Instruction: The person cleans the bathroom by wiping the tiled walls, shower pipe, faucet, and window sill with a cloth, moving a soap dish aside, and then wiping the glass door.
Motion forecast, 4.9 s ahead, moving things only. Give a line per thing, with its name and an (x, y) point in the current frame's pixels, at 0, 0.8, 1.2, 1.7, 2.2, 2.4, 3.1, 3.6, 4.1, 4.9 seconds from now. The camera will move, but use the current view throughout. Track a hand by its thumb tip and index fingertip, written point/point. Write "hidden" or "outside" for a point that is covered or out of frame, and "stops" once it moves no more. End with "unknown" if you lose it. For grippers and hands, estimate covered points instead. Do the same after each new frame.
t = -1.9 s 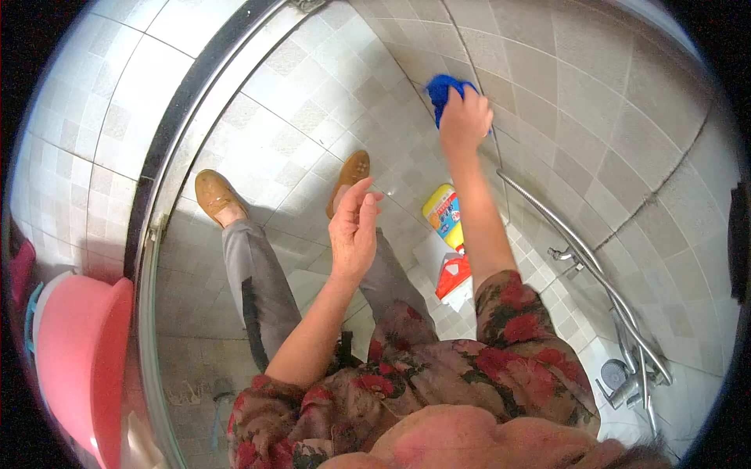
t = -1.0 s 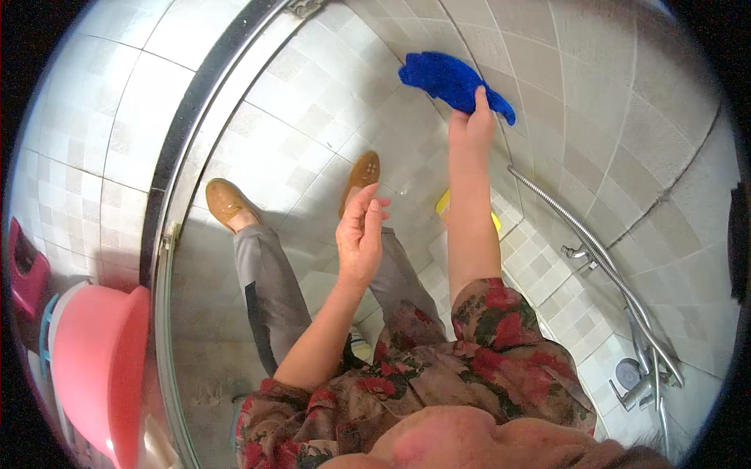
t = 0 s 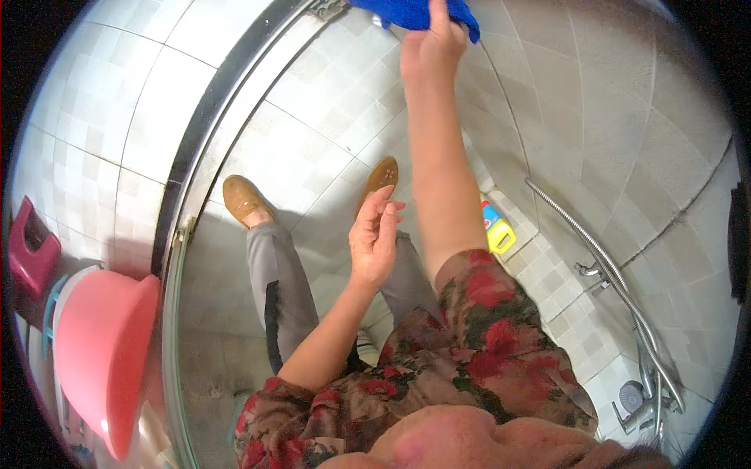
blue cloth: (411, 12) (494, 114) (609, 144) (640, 177) hidden (727, 273) (695, 339) (690, 372) (673, 329) (682, 427)
left hand: (390, 207)/(390, 190) (385, 205)/(382, 187) (558, 202)/(549, 141) (631, 185)/(617, 169) unknown
right hand: outside (522, 119)/(519, 113) (643, 182)/(639, 159) (652, 209)/(645, 188) unknown

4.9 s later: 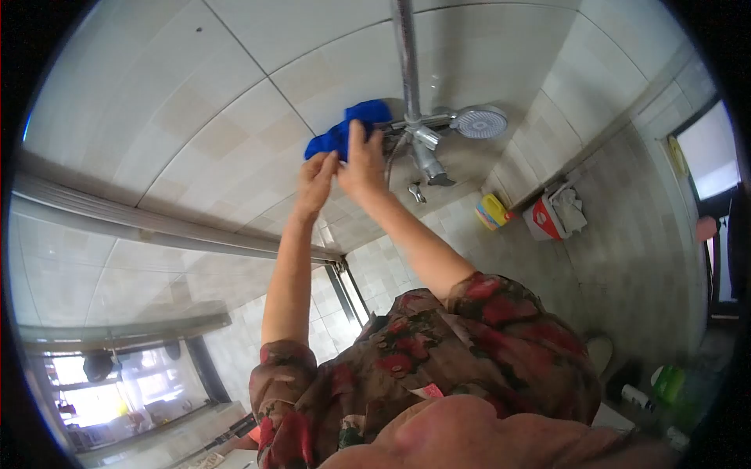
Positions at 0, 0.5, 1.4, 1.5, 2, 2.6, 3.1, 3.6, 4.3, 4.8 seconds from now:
blue cloth: (346, 130) (368, 164) (439, 14) (440, 46) outside outside (518, 45) (524, 63) (480, 107) (484, 123)
left hand: (335, 153)/(338, 165) (343, 175)/(344, 177) unknown
right hand: (335, 155)/(356, 119) (372, 177)/(390, 152) (428, 48)/(419, 42) (432, 79)/(425, 73) outside unknown

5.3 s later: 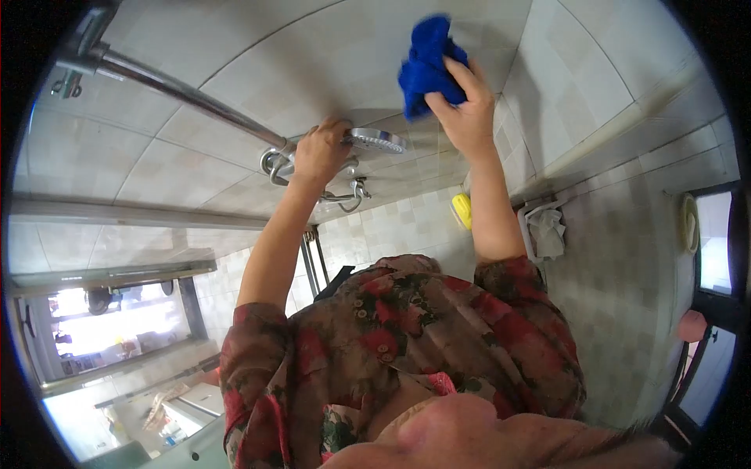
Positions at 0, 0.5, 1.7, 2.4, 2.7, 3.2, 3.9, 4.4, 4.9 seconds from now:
blue cloth: (429, 68) (433, 131) (373, 169) (435, 146) (429, 156) (416, 159) (398, 165) (387, 171) (408, 164)
chrome shower head: (377, 141) (376, 141) (338, 205) stops
left hand: (347, 145)/(347, 128) (348, 145)/(347, 128) (344, 245)/(346, 229) (398, 190)/(401, 168) (412, 182)/(414, 166) (417, 198)/(414, 185) (385, 210)/(376, 199) (387, 212)/(379, 200) (394, 208)/(388, 196)
right hand: (426, 93)/(437, 61) (422, 147)/(425, 133) (372, 173)/(381, 157) (432, 152)/(447, 141) (425, 162)/(429, 151) (450, 142)/(459, 138) (391, 171)/(397, 164) (388, 179)/(386, 176) (410, 172)/(407, 169)

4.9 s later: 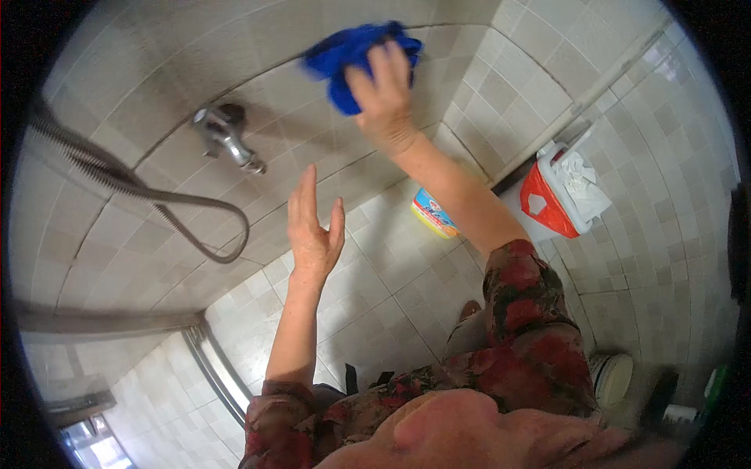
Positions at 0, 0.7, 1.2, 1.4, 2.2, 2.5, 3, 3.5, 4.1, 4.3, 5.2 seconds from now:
blue cloth: (358, 61) (307, 56) (279, 89) (149, 87) (233, 194) (259, 199) (105, 94) (146, 234) (122, 223) (158, 171) (74, 284)
metal shower hose: (123, 182) (123, 182) (123, 182) (123, 182) (114, 226) (103, 237) (94, 256) (78, 295) (72, 299) (75, 298) (74, 335)
left hand: (335, 203)/(313, 167) (329, 199)/(305, 164) (267, 213)/(228, 182) (246, 213)/(202, 186) (194, 222)/(151, 211) (176, 230)/(135, 221) (152, 242)/(121, 238) (122, 272)/(97, 271) (118, 279)/(93, 278) (122, 279)/(95, 277) (100, 316)/(84, 315)
right hand: (362, 87)/(358, 71) (299, 81)/(291, 66) (300, 110)/(289, 87) (158, 82)/(135, 60) (261, 198)/(228, 181) (277, 203)/(259, 180) (103, 99)/(87, 62) (157, 251)/(141, 238) (134, 237)/(114, 230) (166, 187)/(152, 167) (92, 305)/(78, 299)

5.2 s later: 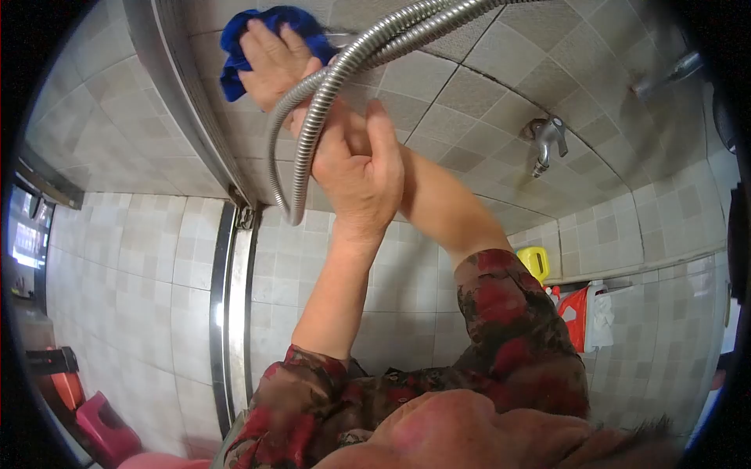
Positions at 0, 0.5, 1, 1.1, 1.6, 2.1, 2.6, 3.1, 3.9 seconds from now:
blue cloth: (268, 45) (430, 104) (453, 192) (463, 192) (284, 163) (440, 206) (351, 205) (274, 160) (319, 198)
metal shower hose: (340, 68) (284, 101) (377, 106) (377, 112) (405, 119) (506, 142) stops
left hand: (372, 107)/(340, 78) (332, 100)/(329, 76) (397, 115)/(382, 90) (403, 118)/(390, 92) (420, 123)/(413, 109) (418, 141)/(414, 127) (361, 237)/(330, 199) (265, 148)/(251, 144) (312, 194)/(303, 203)
right hand: (256, 84)/(249, 60) (400, 119)/(407, 108) (449, 209)/(444, 200) (461, 208)/(458, 200) (311, 175)/(300, 162) (435, 225)/(427, 212) (355, 216)/(356, 187) (366, 131)/(358, 107) (388, 133)/(382, 115)

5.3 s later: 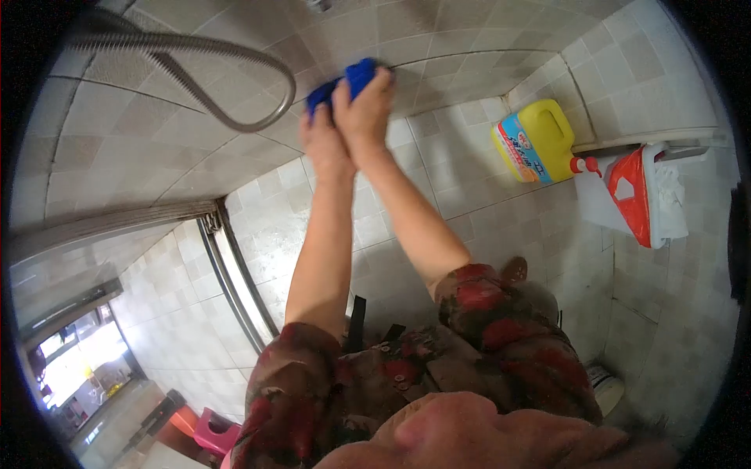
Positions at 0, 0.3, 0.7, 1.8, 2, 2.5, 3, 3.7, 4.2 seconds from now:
blue cloth: (343, 87) (294, 137) (401, 95) (516, 55) (380, 93) (359, 97) (484, 57) (460, 49) (571, 77)
left hand: (322, 106)/(323, 94) (250, 150)/(268, 125) (384, 102)/(389, 98) (323, 64)/(309, 49) (328, 66)/(313, 51) (328, 69)/(308, 43) (333, 75)/(312, 42) (341, 55)/(324, 35) (415, 52)/(404, 29)
right hand: (339, 84)/(377, 68) (301, 143)/(326, 104) (396, 107)/(411, 89) (504, 38)/(527, 53) (371, 89)/(398, 75) (348, 94)/(376, 74) (492, 39)/(505, 43) (454, 58)/(437, 37) (561, 87)/(558, 77)

